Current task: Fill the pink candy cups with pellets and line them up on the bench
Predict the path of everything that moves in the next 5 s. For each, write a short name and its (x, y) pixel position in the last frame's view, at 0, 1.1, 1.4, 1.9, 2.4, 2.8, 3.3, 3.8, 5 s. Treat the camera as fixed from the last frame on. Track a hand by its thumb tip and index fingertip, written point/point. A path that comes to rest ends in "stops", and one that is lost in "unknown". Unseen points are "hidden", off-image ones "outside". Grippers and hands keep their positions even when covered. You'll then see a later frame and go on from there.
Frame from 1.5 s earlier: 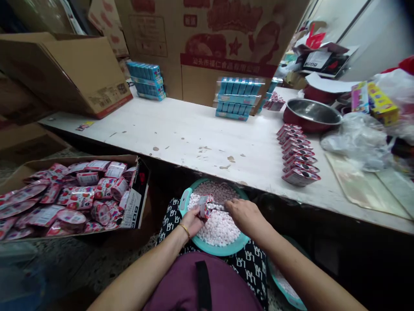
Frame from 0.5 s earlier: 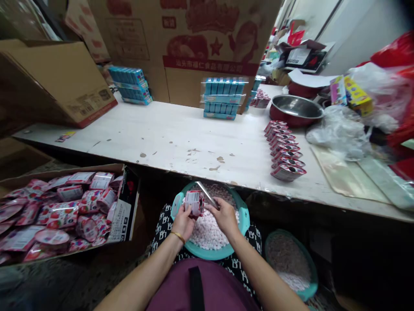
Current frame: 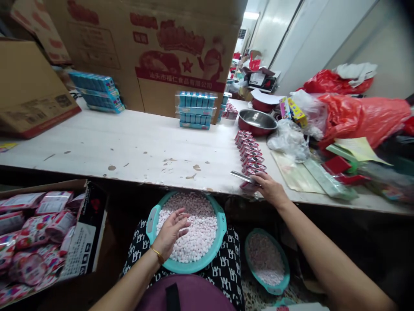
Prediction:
narrow metal scoop: (243, 177) (202, 221) (192, 233) (191, 223) (195, 221) (192, 230) (188, 222) (190, 225) (175, 218)
pink candy cup: (250, 187) (255, 182) stops
pink candy cup: hidden outside (98, 245) (161, 228) (162, 224) (171, 227) (161, 228) (165, 227) (177, 231)
left hand: (185, 217)/(183, 209) outside (102, 237)/(115, 225) (174, 231)/(176, 219) (173, 232)/(174, 218) (179, 231)/(177, 220) (167, 233)/(171, 218) (172, 233)/(176, 219) (187, 230)/(189, 218)

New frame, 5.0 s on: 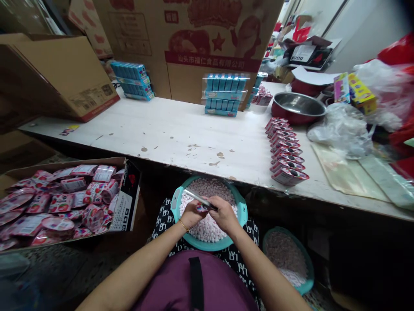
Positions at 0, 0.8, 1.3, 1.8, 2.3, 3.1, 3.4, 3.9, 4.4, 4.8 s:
narrow metal scoop: (199, 199) (281, 171) (283, 166) (249, 200) (235, 201) (213, 203) (211, 201) (222, 199) (216, 214) (208, 203)
pink candy cup: (202, 209) (282, 183) (282, 176) (291, 174) stops
pink candy cup: hidden hidden hidden hidden (94, 202) (187, 203) (195, 204) (192, 204) (181, 201) (188, 203)
left hand: (209, 211)/(211, 202) (232, 199)/(229, 187) (209, 189)/(205, 179) (109, 203)/(99, 197) (88, 202)/(94, 192) (183, 201)/(185, 193) (190, 203)/(193, 193) (190, 212)/(192, 199) (180, 206)/(177, 196) (191, 209)/(191, 200)
right hand: (215, 209)/(206, 204) (300, 185)/(291, 171) (302, 181)/(292, 163) (261, 214)/(257, 203) unknown

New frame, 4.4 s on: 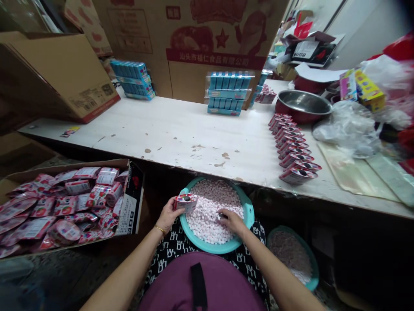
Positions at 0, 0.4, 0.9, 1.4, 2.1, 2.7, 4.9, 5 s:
narrow metal scoop: (222, 215) (215, 205) (217, 202) (258, 186) (297, 177) (297, 159) hidden hidden
pink candy cup: (186, 203) (194, 206) (197, 205) (265, 191) (294, 183) (295, 178) hidden hidden
left hand: (186, 209)/(183, 198) (198, 212)/(197, 202) (198, 211)/(196, 202) (242, 209)/(233, 184) (221, 203)/(214, 191) (212, 198)/(203, 188) (126, 184)/(119, 180) (111, 192)/(102, 187)
right hand: (223, 220)/(219, 213) (231, 211)/(224, 206) (231, 205)/(228, 203) (281, 197)/(270, 183) (320, 190)/(316, 177) (304, 171)/(301, 161) unknown

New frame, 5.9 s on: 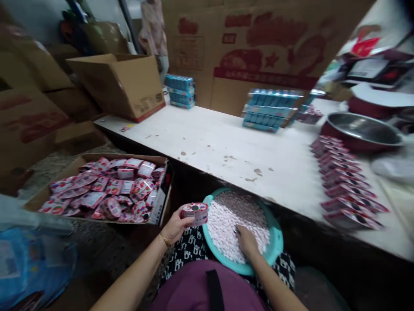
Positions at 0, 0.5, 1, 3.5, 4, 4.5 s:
narrow metal scoop: (237, 231) (246, 222) (256, 222) hidden (253, 231) (257, 230)
pink candy cup: (195, 213) (220, 214) (226, 216) hidden (212, 219) (221, 215)
left hand: (195, 218)/(195, 205) (224, 221)/(228, 211) (226, 222)/(229, 212) unknown
right hand: (242, 236)/(238, 228) (263, 234)/(257, 225) (274, 232)/(268, 231) unknown

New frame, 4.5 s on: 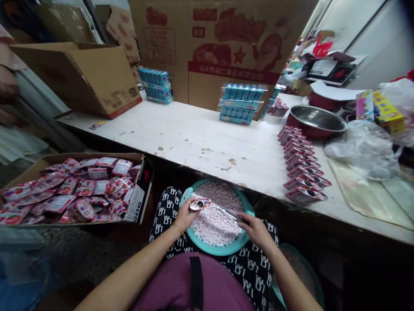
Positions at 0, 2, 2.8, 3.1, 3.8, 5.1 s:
narrow metal scoop: (229, 213) (230, 221) (217, 204) (215, 201) (211, 204) (210, 186)
pink candy cup: (198, 205) (259, 158) stops
pink candy cup: hidden (127, 181) (201, 205) (199, 203) (189, 201) (206, 204)
left hand: (201, 210)/(199, 200) (125, 181)/(125, 178) (200, 201)/(202, 199) (197, 199)/(200, 196) (186, 199)/(189, 194) (204, 198)/(208, 197)
right hand: (240, 222)/(236, 214) (235, 228)/(229, 224) (227, 208)/(224, 207) (230, 204)/(226, 206) (223, 214)/(220, 207) (215, 197)/(214, 194)

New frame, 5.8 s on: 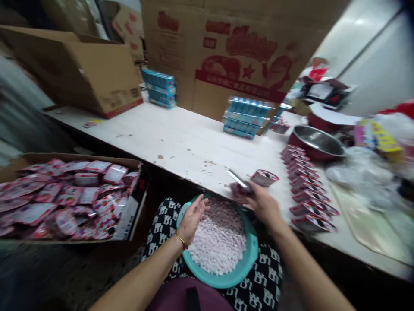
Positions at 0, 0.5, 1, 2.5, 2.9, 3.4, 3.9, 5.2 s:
narrow metal scoop: (238, 180) (226, 211) (215, 239) (214, 237) (218, 228) (220, 229) (219, 212) (223, 244)
pink candy cup: (240, 193) (261, 183) stops
pink candy cup: hidden hidden (86, 216) (185, 216) (193, 220) (197, 221) (203, 221) (264, 194)
left hand: (204, 207)/(204, 196) (101, 206)/(89, 191) (88, 218)/(84, 206) (185, 216)/(186, 207) (192, 219)/(194, 210) (198, 221)/(200, 212) (200, 218)/(204, 216) (113, 209)/(104, 203)

